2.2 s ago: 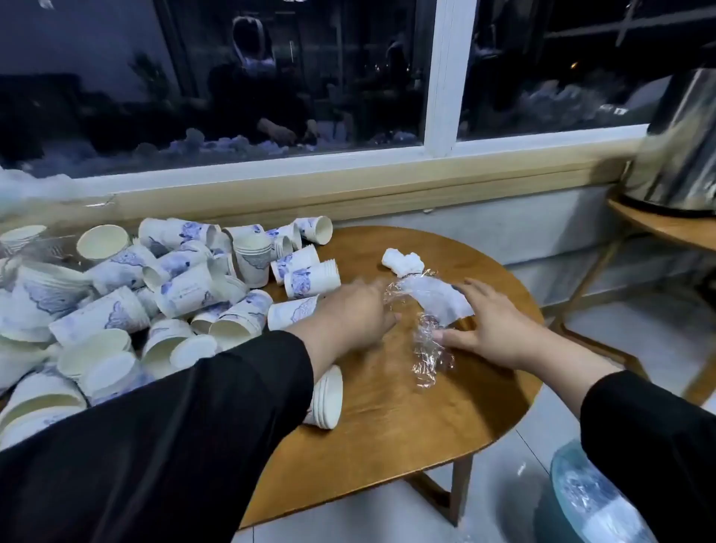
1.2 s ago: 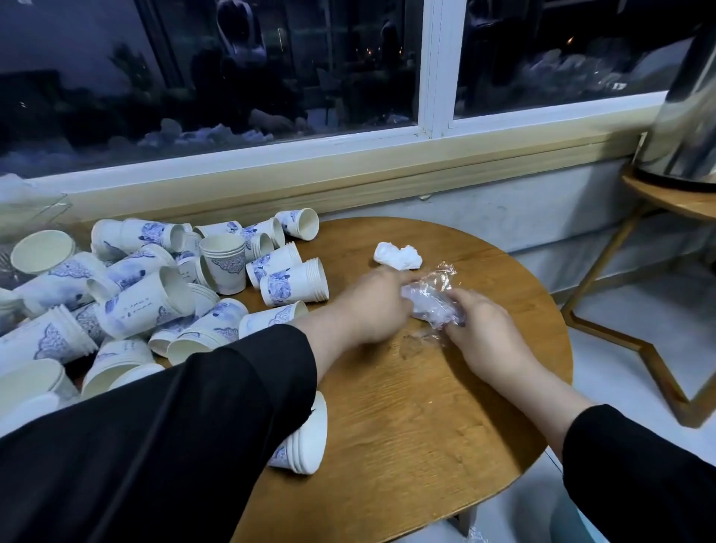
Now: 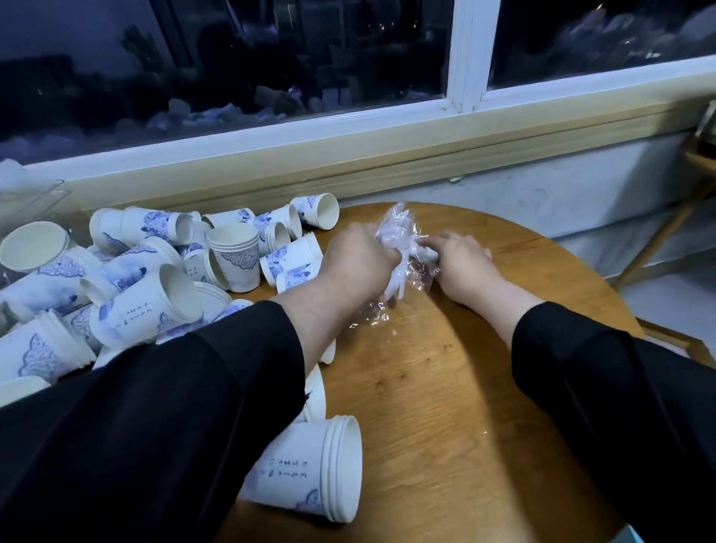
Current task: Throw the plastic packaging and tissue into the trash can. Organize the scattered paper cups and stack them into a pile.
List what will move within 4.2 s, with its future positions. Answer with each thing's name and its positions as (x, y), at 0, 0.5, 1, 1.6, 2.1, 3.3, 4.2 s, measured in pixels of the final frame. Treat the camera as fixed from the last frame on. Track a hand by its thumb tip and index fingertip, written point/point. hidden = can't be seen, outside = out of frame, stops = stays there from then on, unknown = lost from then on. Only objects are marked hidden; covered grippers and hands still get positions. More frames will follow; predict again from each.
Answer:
crumpled clear plastic packaging: (398, 249) (464, 273) outside outside outside outside hidden
crumpled white tissue: (423, 254) (497, 256) outside outside outside outside hidden
left hand: (387, 255)/(390, 257) (471, 271)/(472, 261) outside outside outside outside/(662, 324) outside/(117, 487)
right hand: (435, 264)/(417, 238) (507, 265)/(499, 245) outside outside outside (685, 394)/(649, 355) (276, 511)/(322, 408)

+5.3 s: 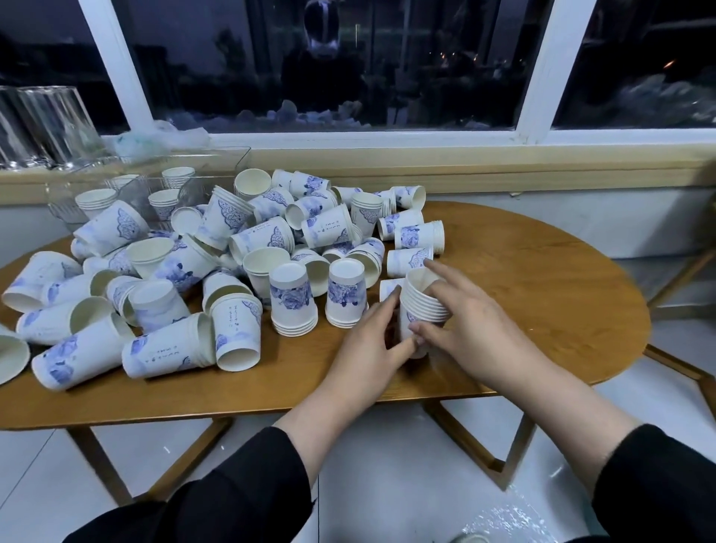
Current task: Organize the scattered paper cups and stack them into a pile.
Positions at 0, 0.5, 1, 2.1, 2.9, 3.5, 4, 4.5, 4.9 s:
short paper cup stack with blue writing: (425, 300) (506, 278) (514, 266) (514, 266) (514, 266) (514, 266) (498, 273) (498, 258) (501, 257)
nested paper cups with blue flowers: (394, 292) (412, 294) (406, 301) (387, 312) (464, 251) (523, 230) (498, 256) (499, 244) (504, 243)
paper cup with blue lace pattern: (409, 262) (409, 262) (409, 262) (420, 250) (480, 224) (532, 205) (503, 238) (504, 231) (510, 230)
short paper cup stack with blue flowers: (346, 292) (346, 292) (346, 292) (346, 292) (346, 292) (343, 279) (346, 284) (409, 296) (420, 271)
left hand: (424, 337)/(412, 290) (431, 320)/(427, 265) (426, 316)/(393, 264) (405, 332)/(376, 288) (437, 318)/(410, 267) (385, 287)/(364, 245) (368, 285)/(354, 257) (425, 299)/(415, 254) (419, 269)/(406, 256)
right hand: (412, 327)/(419, 308) (493, 296)/(502, 283) (465, 273)/(456, 266) (452, 237)/(443, 222) (482, 248)/(489, 245) (530, 220)/(543, 231) (483, 255)/(499, 246) (481, 258)/(497, 220) (435, 278)/(452, 255)

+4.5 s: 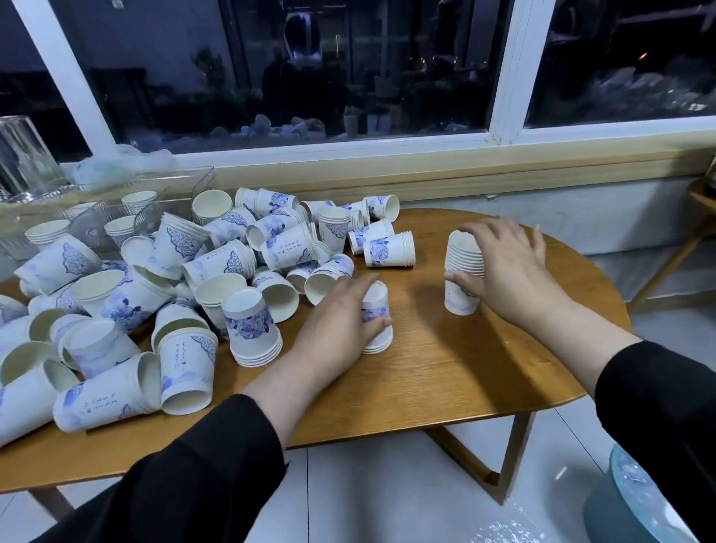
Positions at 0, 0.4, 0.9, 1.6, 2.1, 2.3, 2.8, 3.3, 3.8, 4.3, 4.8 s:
short paper cup stack with blue writing: (464, 271) (465, 271) (465, 271) (465, 271) (465, 271) (465, 271) (465, 271) (501, 265) (509, 264) stops
nested paper cups with blue flowers: (465, 256) (468, 256) (468, 256) (468, 256) (468, 256) (468, 256) (468, 256) (503, 250) (512, 249) stops
paper cup with blue lace pattern: (467, 243) (468, 245) (468, 245) (468, 245) (468, 245) (468, 245) (468, 245) (506, 236) (514, 235) stops
short paper cup stack with blue flowers: (374, 317) (380, 292) (367, 325) (361, 329) (365, 331) (370, 335) (377, 325) (444, 284) (458, 281) stops
short paper cup stack with blue flowers: (252, 327) (252, 327) (243, 338) (290, 259) (380, 260) (372, 297) (376, 295) (446, 261) (461, 257) stops
left hand: (390, 320)/(378, 271) (378, 290)/(366, 276) (266, 295)/(252, 255) (294, 266)/(267, 236) (359, 335)/(323, 285) (379, 349)/(335, 289) (399, 331)/(364, 279) (462, 296)/(433, 255) (422, 290)/(407, 271) (335, 298)/(338, 302) (339, 294)/(342, 305)
right hand: (447, 272)/(462, 231) (396, 299)/(415, 271) (351, 333)/(362, 290) (357, 285)/(379, 240) (397, 256)/(396, 241) (381, 290)/(373, 274) (457, 306)/(508, 265) (476, 281)/(513, 248) (512, 287)/(534, 269) (380, 273)/(414, 250) (387, 255)/(405, 239)

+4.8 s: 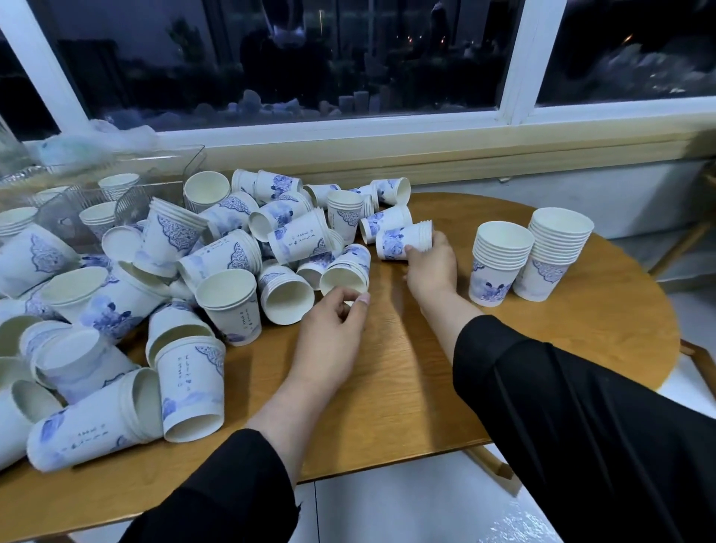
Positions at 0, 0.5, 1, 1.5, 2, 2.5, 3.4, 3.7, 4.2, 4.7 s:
short paper cup stack with blue flowers: (404, 241) (501, 143) (507, 217) (510, 225) stops
nested blue-and-white paper cups: (347, 273) (347, 273) (347, 273) (347, 273) (364, 278) (342, 310) (323, 327) (317, 328) (295, 346) (293, 342)
nested paper cups with blue writing: (300, 236) (300, 236) (300, 236) (300, 236) (300, 236) (300, 236) (328, 210) (327, 284) (289, 319) (288, 314)
short paper cup stack with blue flowers: (285, 294) (285, 294) (285, 294) (285, 294) (285, 294) (285, 294) (285, 294) (285, 294) (285, 294) (287, 279)
nested blue-and-white paper cups: (315, 269) (315, 269) (315, 269) (315, 269) (315, 269) (315, 269) (315, 269) (323, 270) (339, 273) (342, 265)
left hand: (365, 291)/(369, 304) (370, 297)/(374, 314) (373, 298)/(377, 314) (338, 310)/(348, 310) (337, 311)/(344, 298) (368, 333)/(322, 270) (348, 339)/(312, 296) (343, 348)/(310, 302) (316, 356)/(269, 306) (316, 353)/(265, 302)
right hand: (408, 245)/(427, 227) (526, 148)/(517, 132) (517, 209)/(512, 178) (382, 306)/(403, 266) (384, 269)/(379, 268) (352, 272)/(360, 298) (357, 198)/(349, 207) (346, 266)/(342, 279) (334, 274)/(315, 274) (332, 302)/(285, 279)

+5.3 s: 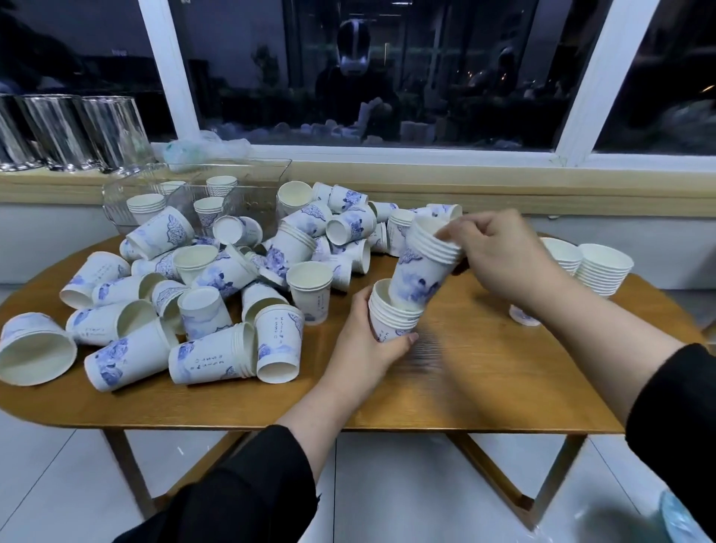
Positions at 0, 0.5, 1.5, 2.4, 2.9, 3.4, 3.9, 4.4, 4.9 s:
nested blue-and-white paper cups: (393, 325) (386, 322) (382, 320) (401, 330) (471, 324) (494, 294) stops
nested paper cups with blue writing: (395, 307) (388, 306) (383, 304) (405, 312) (475, 304) (498, 275) stops
short paper cup stack with blue flowers: (424, 264) (392, 285) (385, 282) (411, 295) (481, 287) (505, 260) stops
nested blue-and-white paper cups: (414, 262) (414, 262) (379, 254) (422, 277) (490, 270) (511, 243) stops
nested paper cups with lace pattern and writing: (279, 343) (279, 343) (279, 343) (279, 343) (279, 343) (279, 343) (279, 343) (279, 343) (318, 326)
nested white paper cups with blue writing: (310, 291) (310, 291) (310, 291) (310, 291) (310, 291) (310, 291) (310, 291) (310, 291) (344, 291)
left hand: (416, 338)/(384, 287) (408, 335)/(371, 283) (403, 329)/(370, 281) (424, 344)/(397, 292) (492, 331)/(465, 301) (509, 302)/(487, 287) (467, 280)/(459, 267) (307, 322)/(271, 303) (336, 338)/(307, 306)
right hand: (454, 223)/(435, 239) (445, 275)/(452, 257) (382, 254)/(392, 245) (438, 296)/(423, 261) (588, 331)/(631, 313) (572, 300)/(613, 271) (552, 308)/(554, 299) (330, 317)/(347, 268) (348, 304)/(352, 298)

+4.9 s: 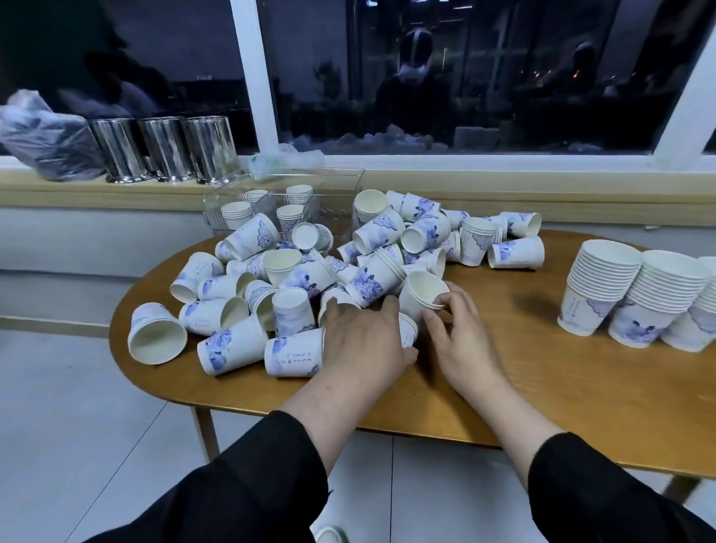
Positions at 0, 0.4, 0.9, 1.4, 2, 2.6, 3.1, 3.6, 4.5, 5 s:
nested paper cups with lace pattern and writing: (397, 333) (451, 330) (458, 335) (462, 337) (450, 353) (454, 358) (423, 342) (434, 343) stops
nested white paper cups with blue writing: (422, 299) (492, 274) (463, 302) (466, 316) (454, 330) (463, 339) (427, 326) (439, 325) stops
short paper cup stack with blue writing: (300, 354) (300, 354) (300, 354) (300, 354) (334, 329) (465, 299) (430, 307) (443, 306) (441, 313) (441, 313)
nested paper cups with blue lace pattern: (292, 311) (292, 311) (292, 311) (292, 311) (292, 311) (292, 311) (293, 325) (294, 296) (461, 250) (444, 298)
left hand: (418, 346)/(388, 312) (469, 354)/(430, 287) (478, 354)/(436, 284) (429, 346)/(426, 294) (363, 347)/(349, 310) (485, 313)/(448, 313) (307, 288)/(290, 259) (305, 284)/(291, 252) (368, 250)/(366, 235) (275, 390)/(272, 318)
right hand: (427, 313)/(432, 306) (506, 284)/(510, 282) (469, 309)/(477, 309) (450, 340)/(472, 302) (435, 361)/(469, 297) (440, 365)/(470, 304) (411, 355)/(447, 286) (423, 353)/(456, 289) (494, 263)/(491, 246) (443, 314)/(432, 306)

